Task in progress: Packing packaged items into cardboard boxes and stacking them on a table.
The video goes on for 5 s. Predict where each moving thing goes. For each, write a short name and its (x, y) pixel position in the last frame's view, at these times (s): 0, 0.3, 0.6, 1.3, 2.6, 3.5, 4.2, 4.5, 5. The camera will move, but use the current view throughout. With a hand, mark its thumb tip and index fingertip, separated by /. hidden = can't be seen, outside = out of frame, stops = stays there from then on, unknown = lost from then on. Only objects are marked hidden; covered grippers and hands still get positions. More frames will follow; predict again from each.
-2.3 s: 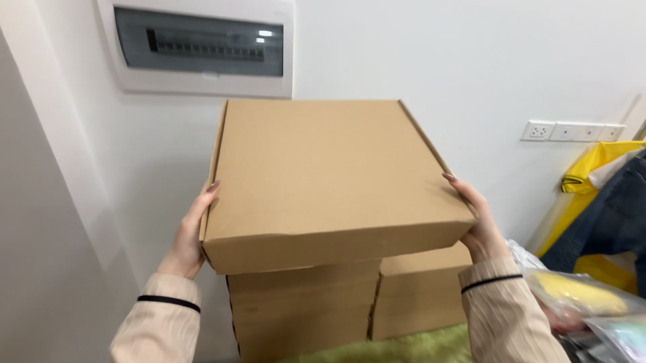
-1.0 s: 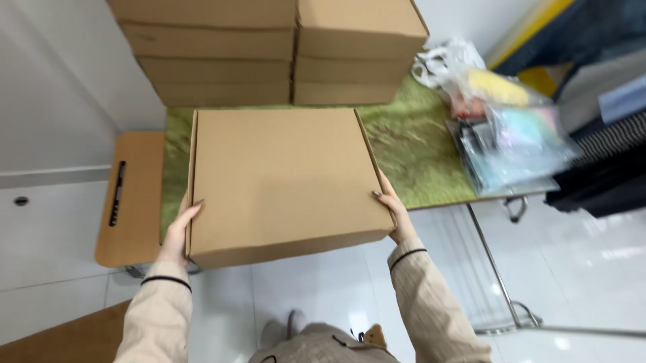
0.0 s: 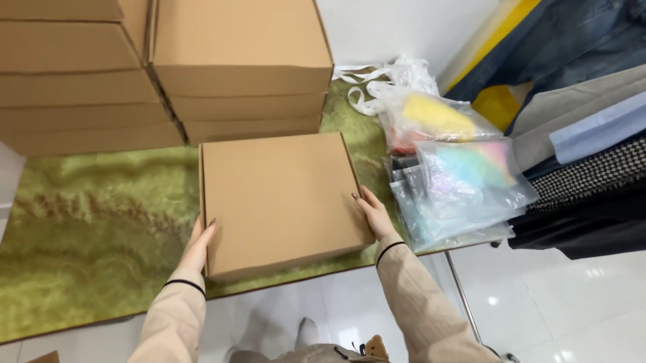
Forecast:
brown cardboard mailer box: (283, 204) (281, 205) (285, 206) (285, 208) (281, 167) (262, 124) (304, 139) stops
rainbow item in clear bag: (472, 182) (472, 182) (472, 182) (472, 182) (472, 182) (472, 182) (463, 175) stops
left hand: (223, 216)/(206, 209) (221, 239)/(207, 240) (220, 259)/(209, 258) (213, 251)/(200, 268) (188, 118)/(182, 116) (228, 88)/(195, 49) (424, 170)/(408, 168) (440, 161)/(424, 166) (436, 160)/(434, 164)
right hand: (349, 198)/(357, 187) (361, 221)/(362, 222) (364, 230)/(367, 228) (351, 234)/(369, 230) (373, 115)/(373, 116) (348, 92)/(373, 70) (531, 180)/(537, 173) (522, 161)/(534, 164) (515, 168)/(515, 170)

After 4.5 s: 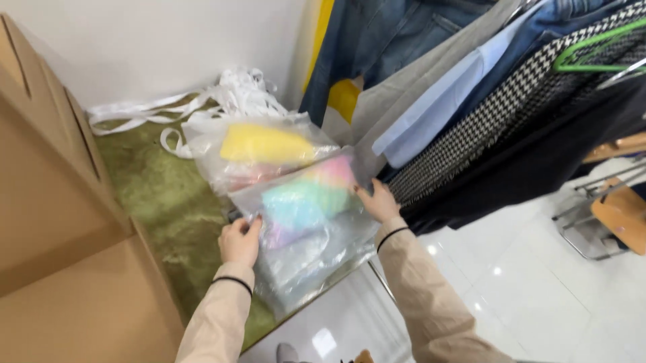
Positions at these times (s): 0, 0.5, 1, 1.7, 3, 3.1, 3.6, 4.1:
brown cardboard mailer box: (66, 252) (66, 252) (66, 252) (66, 252) outside outside outside outside
rainbow item in clear bag: (306, 210) (314, 207) (323, 210) (68, 352) outside outside hidden hidden
left hand: (262, 218)/(252, 225) (264, 213)/(263, 218) (267, 205)/(268, 211) outside outside outside outside outside
right hand: (354, 187)/(373, 180) (361, 184)/(365, 184) (372, 187)/(372, 188) (193, 270)/(200, 272) (76, 185)/(90, 189) (93, 201)/(105, 202) outside/(134, 322) outside

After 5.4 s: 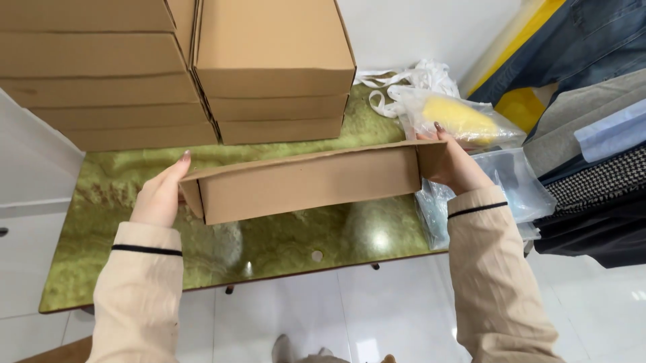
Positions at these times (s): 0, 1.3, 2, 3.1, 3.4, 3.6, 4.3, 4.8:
brown cardboard mailer box: (311, 182) (306, 146) (305, 147) (311, 205) (300, 204) (298, 207) (298, 206) (300, 214)
left hand: (194, 156)/(188, 158) (181, 81)/(208, 134) (190, 86)/(206, 137) (215, 237)/(190, 196) (223, 243)/(208, 231) (246, 250)/(221, 236) (249, 239)/(222, 220) (245, 243)/(221, 228)
right hand: (435, 136)/(419, 142) (437, 66)/(409, 111) (423, 68)/(418, 119) (413, 213)/(435, 181) (389, 239)/(403, 216) (362, 238)/(379, 215) (357, 224)/(393, 203) (377, 228)/(386, 218)

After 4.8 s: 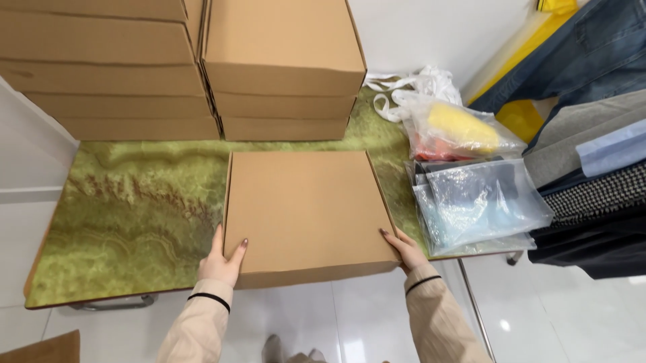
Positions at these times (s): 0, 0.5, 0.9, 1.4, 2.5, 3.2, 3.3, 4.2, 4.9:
brown cardboard mailer box: (306, 215) (349, 206) (357, 110) (299, 20) outside (297, 3) stops
left hand: (248, 243)/(223, 226) (262, 236)/(250, 208) (268, 127)/(244, 102) (268, 36)/(264, 24) (259, 48)/(239, 19) (167, 152)/(118, 116) (136, 136)/(73, 101) outside outside
right hand: (381, 233)/(389, 223) (453, 229)/(450, 204) (462, 140)/(464, 124) (394, 38)/(406, 31) (368, 30)/(387, 15) (285, 97)/(304, 63) (268, 77)/(291, 40) outside outside

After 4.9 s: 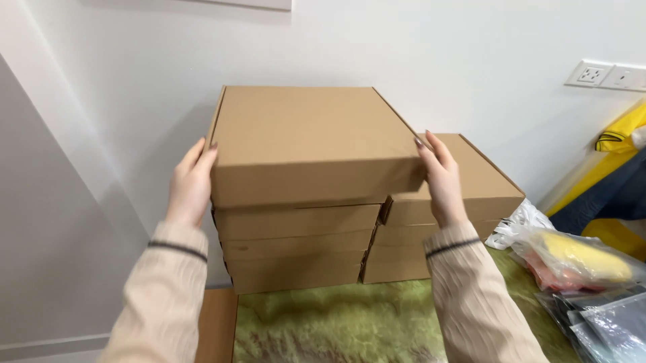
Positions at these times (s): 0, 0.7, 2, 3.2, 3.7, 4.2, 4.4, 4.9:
brown cardboard mailer box: (311, 141) (313, 172) outside (437, 331) (448, 328) (451, 332) (458, 342) (461, 350)
left hand: (218, 142)/(206, 138) (206, 219)/(208, 197) outside outside outside outside outside outside
right hand: (419, 141)/(428, 134) (437, 210)/(435, 183) outside (565, 362)/(557, 356) outside outside outside outside

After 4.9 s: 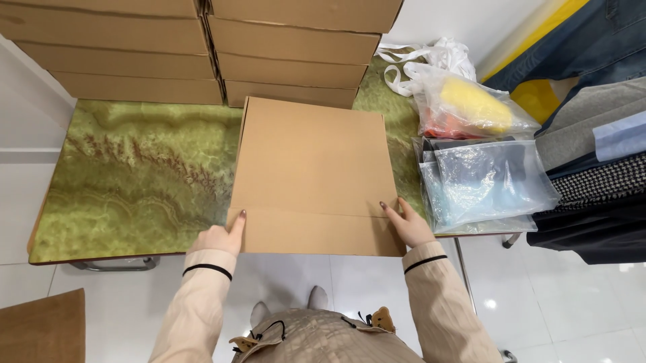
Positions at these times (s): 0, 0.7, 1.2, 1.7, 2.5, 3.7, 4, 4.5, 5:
brown cardboard mailer box: (315, 176) (312, 127) (304, 114) (299, 106) (273, 123) stops
left hand: (246, 210)/(228, 239) (240, 44)/(195, 6) (289, 193)/(271, 169) (279, 220)/(277, 221) (322, 188)/(322, 181) (449, 185)/(434, 187) (454, 184)/(439, 186) (448, 185)/(437, 186) (472, 183)/(456, 181)
right hand: (382, 205)/(397, 199) (413, 87)/(449, 53) (396, 35)/outside outside (423, 28)/outside (534, 165)/(539, 167) (533, 168)/(536, 173) (538, 176)/(538, 180) (544, 171)/(543, 173)

